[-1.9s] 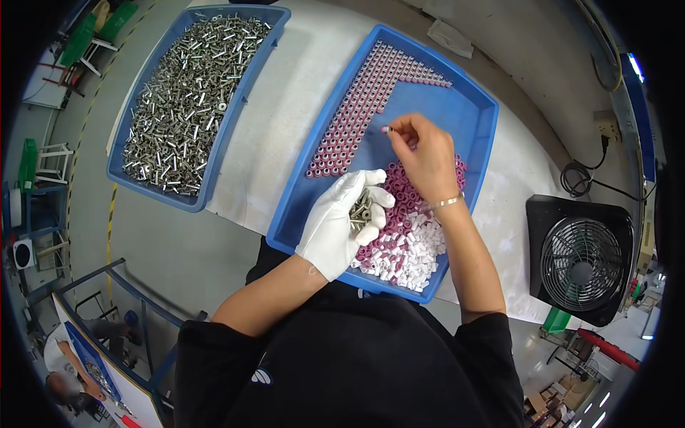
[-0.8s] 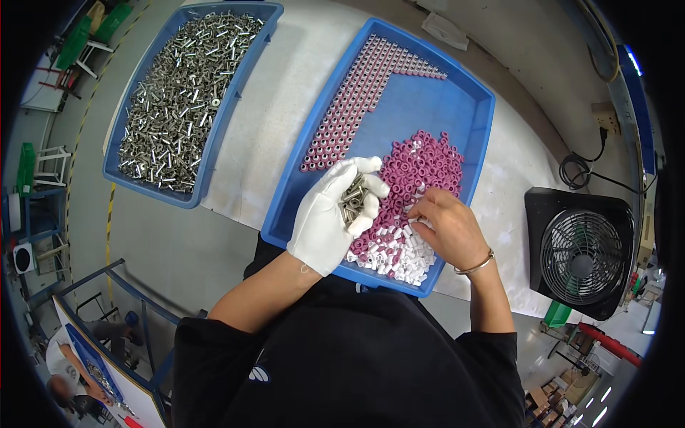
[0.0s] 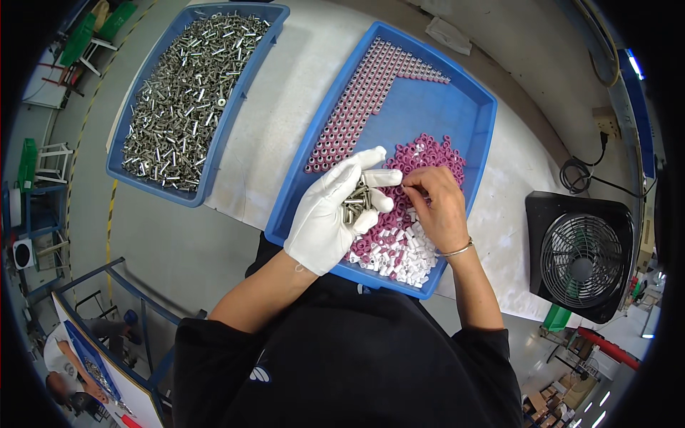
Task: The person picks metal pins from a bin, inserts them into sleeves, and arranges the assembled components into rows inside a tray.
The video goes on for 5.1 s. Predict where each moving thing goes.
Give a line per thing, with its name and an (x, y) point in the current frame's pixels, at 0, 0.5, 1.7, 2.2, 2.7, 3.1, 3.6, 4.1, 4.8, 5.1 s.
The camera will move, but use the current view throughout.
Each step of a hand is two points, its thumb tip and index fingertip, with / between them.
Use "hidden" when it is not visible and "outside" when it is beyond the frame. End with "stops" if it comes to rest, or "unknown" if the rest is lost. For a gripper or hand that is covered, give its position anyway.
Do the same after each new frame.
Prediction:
bunch of metal pins: (356, 201) (357, 207) (349, 209) (352, 210) (352, 207) (353, 206) (356, 214) (353, 206) (339, 202) (340, 206)
pink and white sleeve component: (405, 186) (402, 192) (374, 119) hidden hidden hidden hidden hidden hidden hidden
pink and white sleeve component: hidden hidden hidden hidden (411, 217) (399, 194) (382, 201) (376, 154) (367, 127) hidden
left hand: (348, 160)/(378, 157) (362, 172)/(371, 174) (344, 172)/(369, 173) (346, 169)/(373, 165) (349, 166)/(373, 161) (350, 164)/(370, 166) (362, 175)/(359, 179) (354, 171)/(365, 172) (337, 171)/(360, 167) (339, 174)/(361, 166)
right hand: (409, 191)/(407, 185) (400, 197)/(404, 190) (381, 123)/(382, 119) (414, 177)/(416, 173) (414, 226)/(416, 219) (407, 197)/(406, 192) (387, 207)/(387, 200) (384, 163)/(383, 158) (372, 134)/(378, 127) (426, 175)/(433, 168)

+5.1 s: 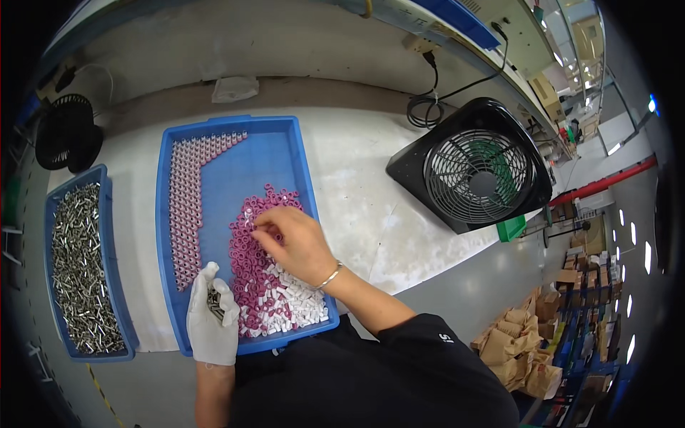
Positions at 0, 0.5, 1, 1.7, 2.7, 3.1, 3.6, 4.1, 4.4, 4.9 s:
bunch of metal pins: (215, 303) (217, 302) (217, 305) (228, 307) (230, 302) (236, 301) (236, 305) (226, 301) (220, 302) (217, 302)
pink and white sleeve component: hidden hidden hidden hidden (273, 246) (267, 243) (233, 291) (211, 232) (207, 226) hidden
left hand: (198, 281)/(211, 263) (211, 283)/(221, 270) (199, 281)/(213, 272) (212, 282)/(225, 274) (217, 278)/(223, 274) (225, 280)/(230, 277) (224, 276)/(224, 285) (209, 281)/(220, 268) (198, 279)/(212, 266) (202, 280)/(218, 265)
right hand: (260, 234)/(260, 225) (317, 240)/(320, 222) (489, 236)/(485, 231) (462, 225)/(470, 216) (281, 249)/(274, 244) (273, 242)/(267, 238) (240, 293)/(233, 288) (220, 231)/(218, 228) (214, 224)/(211, 222) (280, 253)/(278, 248)

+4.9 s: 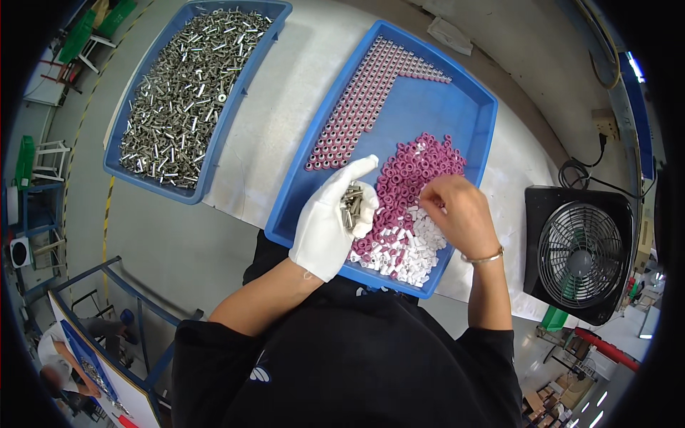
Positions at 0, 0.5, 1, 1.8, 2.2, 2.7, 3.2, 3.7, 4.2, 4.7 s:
bunch of metal pins: (351, 207) (361, 215) (361, 216) (362, 220) (360, 219) (354, 214) (352, 213) (358, 211) (357, 216) (361, 221)
pink and white sleeve component: hidden hidden (419, 220) (415, 209) (370, 214) (372, 150) (367, 133) hidden hidden hidden
left hand: (354, 174)/(379, 173) (361, 178)/(380, 176) (361, 179)/(379, 177) (369, 186)/(380, 194) (364, 183)/(369, 188) (346, 176)/(367, 180) (347, 174)/(373, 170) (361, 178)/(384, 168) (361, 183)/(373, 181) (368, 188)/(372, 190)
right hand: (428, 202)/(429, 196) (416, 237)/(420, 231) (419, 235)/(422, 230) (414, 218)/(419, 211) (375, 222)/(375, 217) (380, 158)/(381, 153) (382, 145)/(384, 141) (432, 228)/(432, 224) (418, 221)/(417, 215) (416, 221)/(415, 216)

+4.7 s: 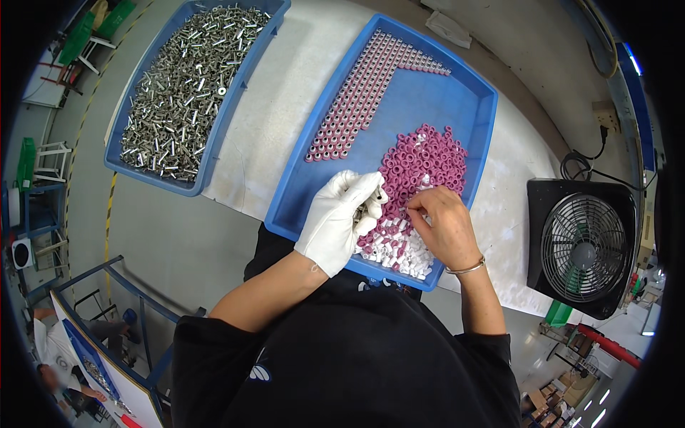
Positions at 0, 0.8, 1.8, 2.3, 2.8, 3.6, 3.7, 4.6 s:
pink and white sleeve component: (408, 209) (376, 161) hidden hidden hidden hidden hidden hidden
pink and white sleeve component: hidden hidden hidden (408, 208) (402, 212) (373, 195) (370, 181) (358, 139)
left hand: (367, 179)/(371, 181) (357, 172)/(372, 176) (358, 171)/(378, 166) (361, 173)/(379, 168) (364, 175)/(373, 177) (360, 178)/(366, 181) (356, 173)/(364, 178) (350, 175)/(374, 176)
right hand: (416, 213)/(415, 208) (384, 174)/(383, 167) (424, 222)/(425, 219) (417, 221)/(417, 217) (411, 217)/(409, 213) (380, 201)/(380, 195) (378, 189)/(378, 183) (368, 146)/(367, 129)

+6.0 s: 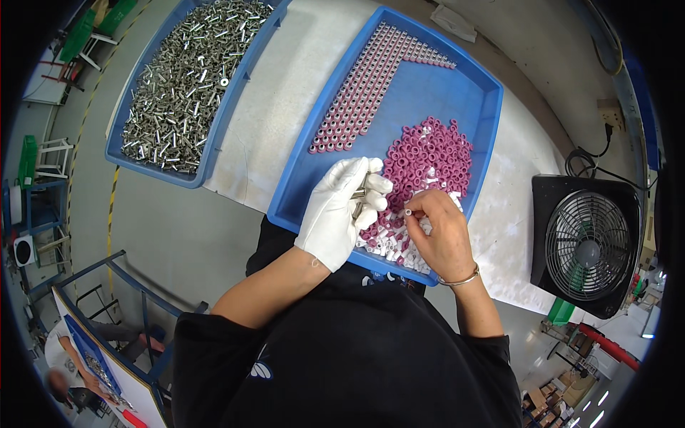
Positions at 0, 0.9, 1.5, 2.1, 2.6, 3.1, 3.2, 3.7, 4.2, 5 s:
bunch of metal pins: (359, 200) (363, 199) (365, 209) (356, 205) (333, 192) (336, 191) (338, 191) (325, 187) (345, 186) (356, 196)
pink and white sleeve component: (408, 212) (397, 212) (387, 196) (370, 185) (361, 140) hidden hidden hidden hidden hidden
pink and white sleeve component: hidden hidden hidden hidden hidden hidden hidden (398, 192) (375, 169) (383, 170)
left hand: (359, 165)/(376, 165) (364, 166)/(379, 167) (375, 174)/(363, 186) (352, 162)/(361, 168) (322, 163)/(343, 153) (323, 157)/(347, 151) (327, 157)/(349, 151) (311, 152)/(339, 140) (339, 157)/(357, 140) (361, 172)/(384, 145)
right hand: (411, 219)/(411, 211) (406, 214)/(405, 209) (392, 204)/(394, 196) (378, 191)/(378, 185) (371, 144)/(370, 139) (403, 198)/(404, 195) (410, 209)/(411, 205) (401, 203)/(403, 194) (384, 167)/(381, 163) (385, 172)/(386, 163)

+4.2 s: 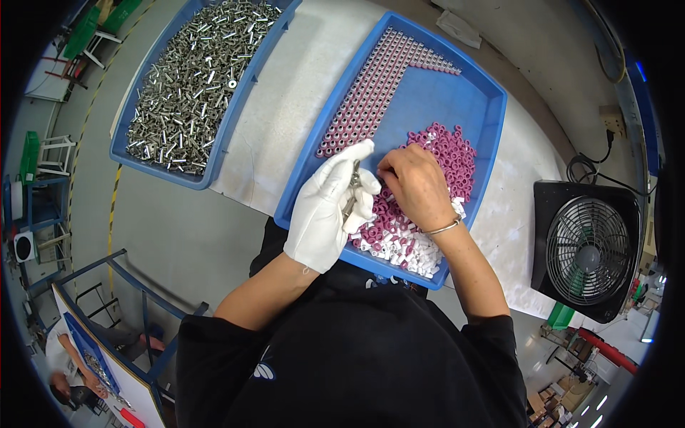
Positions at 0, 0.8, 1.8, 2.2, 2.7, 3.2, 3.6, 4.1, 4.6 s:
bunch of metal pins: (352, 190) (363, 201) (325, 178) (323, 177) (367, 148) (382, 175) (387, 172) (391, 175) (382, 163)
pink and white sleeve component: (381, 174) (390, 176) (379, 152) (363, 150) hidden hidden hidden hidden hidden
pink and white sleeve component: hidden hidden hidden hidden (439, 202) (436, 157) (412, 136) (419, 153) (410, 117)
left hand: (347, 161)/(364, 146) (369, 177)/(391, 151) (324, 147)/(347, 125) (313, 149)/(336, 131) (367, 109)/(386, 106) (384, 136)/(394, 138) (390, 138)/(396, 142) (398, 140)/(396, 148) (380, 128)/(394, 132)
right hand: (389, 172)/(387, 168) (392, 178)/(393, 169) (385, 162)/(387, 159) (373, 154)/(373, 148) (451, 200)/(452, 195) (441, 168)/(440, 162) (423, 139)/(421, 137) (423, 158)/(424, 150) (418, 124)/(418, 121)

